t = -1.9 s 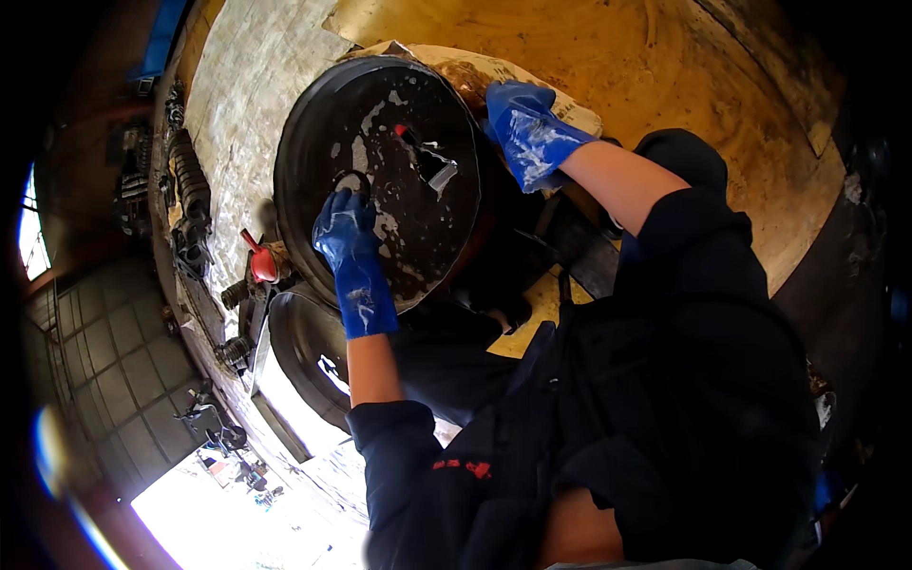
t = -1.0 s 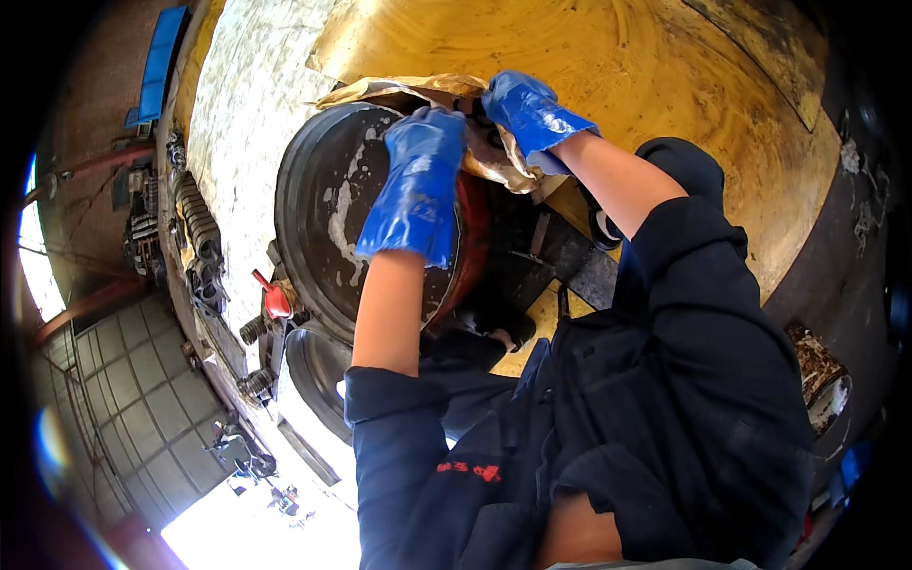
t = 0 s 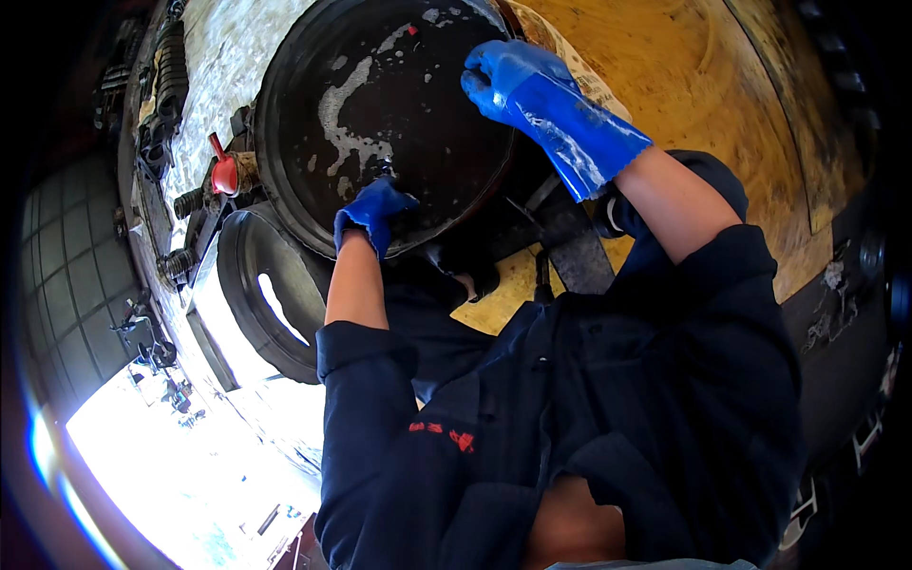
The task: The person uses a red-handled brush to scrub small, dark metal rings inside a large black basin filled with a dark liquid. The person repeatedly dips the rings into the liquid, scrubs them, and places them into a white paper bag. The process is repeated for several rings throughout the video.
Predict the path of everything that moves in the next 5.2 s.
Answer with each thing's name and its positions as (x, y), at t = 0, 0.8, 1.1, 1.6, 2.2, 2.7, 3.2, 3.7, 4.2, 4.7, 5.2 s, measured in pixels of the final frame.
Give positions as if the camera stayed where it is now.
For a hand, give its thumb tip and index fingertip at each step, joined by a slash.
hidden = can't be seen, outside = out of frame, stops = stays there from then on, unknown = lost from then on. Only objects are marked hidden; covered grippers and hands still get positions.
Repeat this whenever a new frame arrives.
red-handled brush: (410, 34) (410, 34) (410, 34) (410, 34) hidden hidden (416, 66) (435, 107) (451, 108) (423, 115) (440, 117)
small dark metal ring: hidden (439, 162) (429, 155) (427, 146) (387, 136) (362, 116) (388, 126) (412, 137) (402, 139) (408, 134) (395, 149)
left hand: (414, 201)/(404, 187) (440, 181)/(429, 178) (439, 167)/(427, 171) (425, 151)/(422, 151) (391, 140)/(394, 147) (361, 119)/(373, 127) (384, 156)/(388, 152) (426, 147)/(429, 138) (403, 142)/(407, 141) (406, 159)/(411, 145) (376, 152)/(386, 142)
right hand: (470, 78)/(478, 60) (454, 97)/(463, 85) (459, 98)/(466, 89) (471, 116)/(480, 113) (432, 64)/(460, 38) (459, 26)/(464, 21) (418, 89)/(441, 83) (424, 124)/(421, 116) (447, 119)/(462, 113) (420, 115)/(420, 134) (426, 132)/(426, 124)

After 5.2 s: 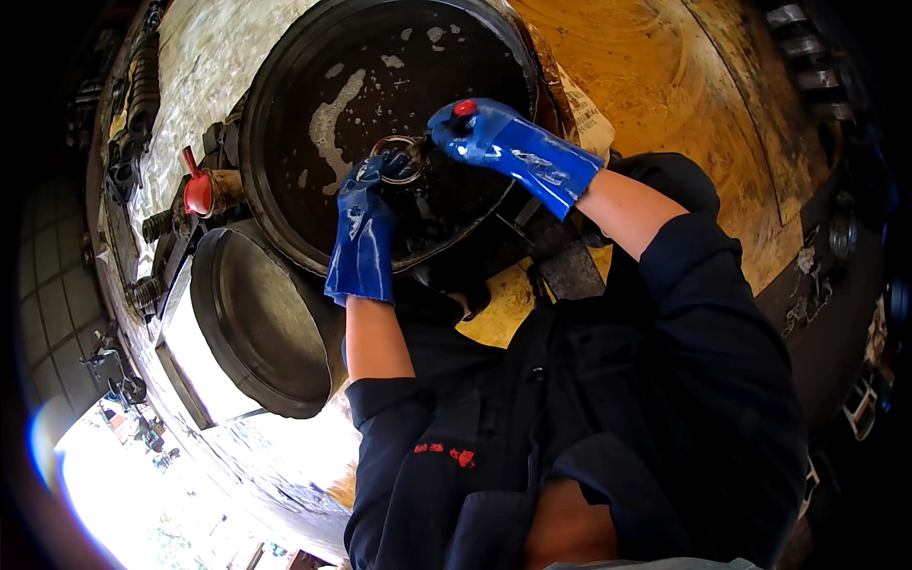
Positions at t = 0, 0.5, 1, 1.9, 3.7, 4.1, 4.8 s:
red-handled brush: (456, 124) (451, 132) (465, 139) (444, 115) (440, 131) (445, 102) (446, 197)
small dark metal ring: (398, 160) (419, 145) (405, 156) (402, 152) (402, 157) (401, 149) (381, 139)
left hand: (379, 161)/(387, 152) (394, 158)/(400, 154) (402, 157)/(405, 153) (394, 154)/(398, 149) (382, 156)/(395, 149) (377, 152)/(386, 147) (395, 158)/(389, 139)
right hand: (436, 141)/(434, 133) (436, 152)/(454, 149) (463, 146)/(456, 133) (430, 124)/(442, 119) (432, 144)/(437, 133) (428, 115)/(436, 115) (467, 207)/(449, 180)

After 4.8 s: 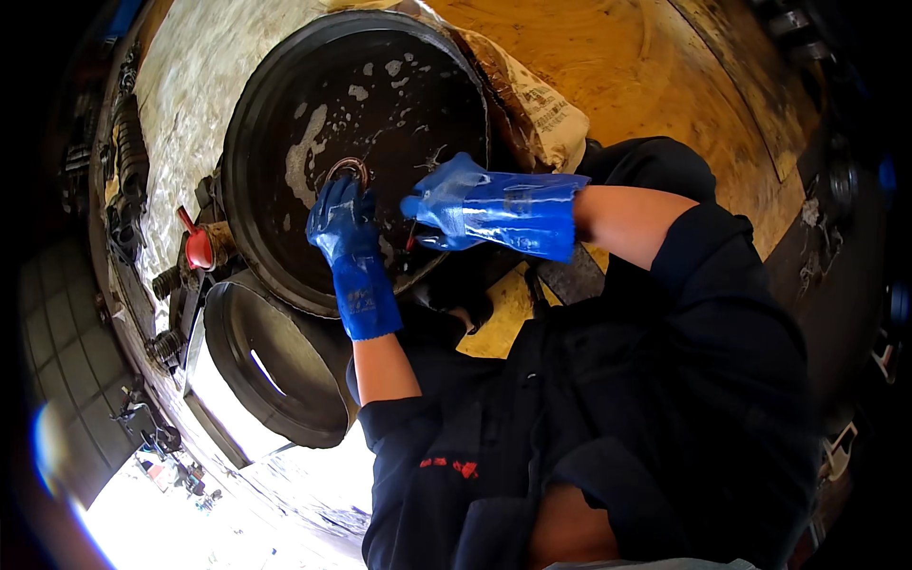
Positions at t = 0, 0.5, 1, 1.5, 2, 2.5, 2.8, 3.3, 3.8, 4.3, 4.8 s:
red-handled brush: (418, 225) (422, 249) (422, 249) (422, 249) (422, 249) (408, 234) (402, 227) (416, 149) (412, 145) (407, 175) (417, 166)
stained white paper bag: (530, 103) (502, 65) (515, 70) (506, 67) (531, 97) stops
small dark metal ring: (346, 180) (355, 145) hidden hidden hidden hidden hidden hidden hidden hidden hidden
left hand: (363, 195)/(354, 179) (369, 160)/(355, 151) (500, 77)/(496, 63) (428, 78)/(416, 67) (344, 233)/(338, 226) (381, 233)/(346, 211) (388, 232)/(348, 210) (410, 207)/(398, 199) (432, 229)/(409, 214) (417, 229)/(402, 211) (372, 217)/(363, 212)
right hand: (437, 232)/(416, 209) (494, 104)/(507, 88) (526, 61)/(526, 58) (532, 60)/(535, 56) (460, 72)/(466, 65) (380, 243)/(370, 229) (422, 215)/(416, 203) (418, 168)/(426, 150) (421, 155)/(426, 149) (421, 179)/(418, 171) (437, 176)/(437, 176)

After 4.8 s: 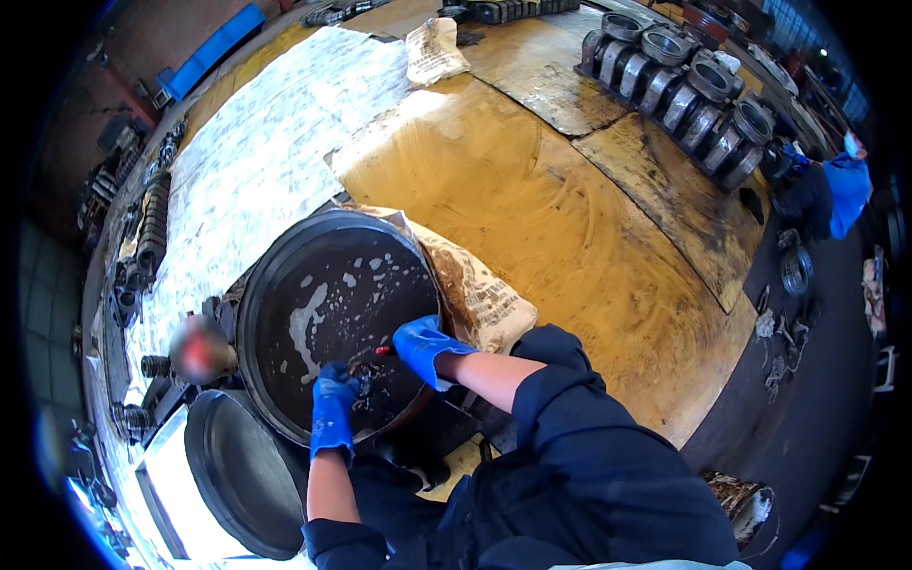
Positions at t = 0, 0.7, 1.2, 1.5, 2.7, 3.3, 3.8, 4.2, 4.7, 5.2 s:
red-handled brush: (390, 349) (371, 345) (386, 335) (373, 347) (387, 373) (367, 354) (377, 336) (388, 342) (373, 347) (390, 329)
small dark metal ring: (358, 379) (358, 363) (353, 362) (353, 362) (362, 367) (358, 368) (359, 359) (347, 353) (355, 352) (367, 363)
left hand: (353, 383)/(346, 377) (361, 367)/(361, 362) (345, 366)/(341, 362) (348, 363)/(347, 360) (367, 372)/(373, 371) (354, 369)/(356, 365) (354, 362)/(356, 358) (344, 357)/(342, 352) (351, 359)/(345, 343) (358, 366)/(362, 363)
right hand: (405, 359)/(406, 358) (364, 357)/(361, 350) (385, 342)/(395, 336) (370, 353)/(378, 350) (388, 369)/(380, 366) (362, 358)/(356, 352) (370, 341)/(372, 334) (375, 339)/(386, 345) (371, 355)/(378, 345) (390, 337)/(393, 326)

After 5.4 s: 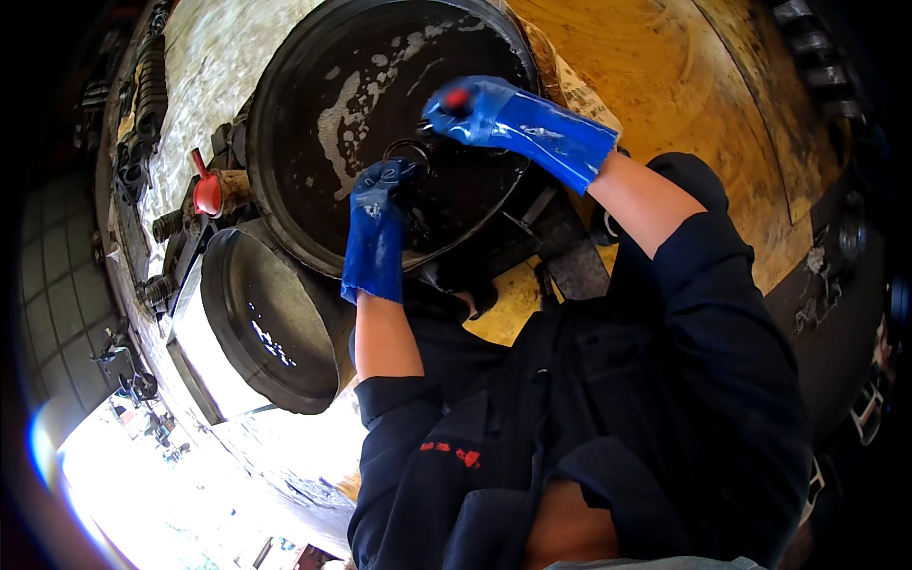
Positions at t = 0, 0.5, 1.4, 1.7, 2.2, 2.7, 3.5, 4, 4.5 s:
red-handled brush: (446, 113) (446, 111) (462, 107) (458, 97) (460, 112) (441, 122) (449, 102) (459, 133) (449, 142)
small dark metal ring: (406, 161) (405, 153) (394, 145) (402, 142) (400, 144) (399, 148) (406, 144) (407, 124) (436, 164)
left hand: (394, 163)/(399, 160) (396, 158)/(401, 154) (392, 151)/(390, 148) (395, 150)/(395, 145) (394, 151)/(393, 147) (394, 153)/(397, 148) (400, 153)/(396, 146) (389, 143)/(396, 124) (424, 160)/(418, 152)
right hand: (435, 125)/(435, 112) (433, 127)/(438, 121) (443, 119)/(457, 121) (438, 103)/(449, 109) (439, 124)/(452, 133) (431, 134)/(437, 130) (436, 113)/(435, 107) (432, 145)/(455, 139) (460, 148)/(456, 142)

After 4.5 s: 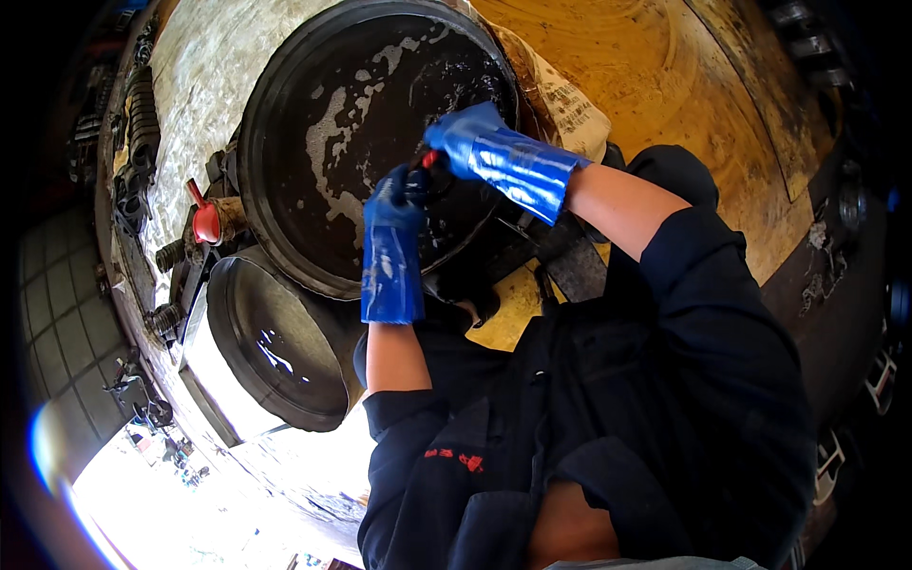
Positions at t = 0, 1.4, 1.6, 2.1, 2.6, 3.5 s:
red-handled brush: (433, 155) (427, 142) (451, 226) (449, 192) stops
stained white paper bag: (559, 98) (559, 98) (559, 98) (552, 104) (538, 78) (564, 65)
small dark metal ring: (425, 177) (364, 159) (368, 156) (366, 166) (489, 43) hidden
left hand: (412, 174)/(406, 166) (373, 170)/(375, 169) (388, 175)/(376, 162) (388, 183)/(378, 171) (472, 46)/(477, 37) (546, 44)/(513, 34)
right hand: (447, 160)/(443, 153) (423, 157)/(433, 157) (450, 224)/(439, 200) (531, 74)/(549, 71) (548, 70)/(551, 75) (571, 67)/(571, 65)

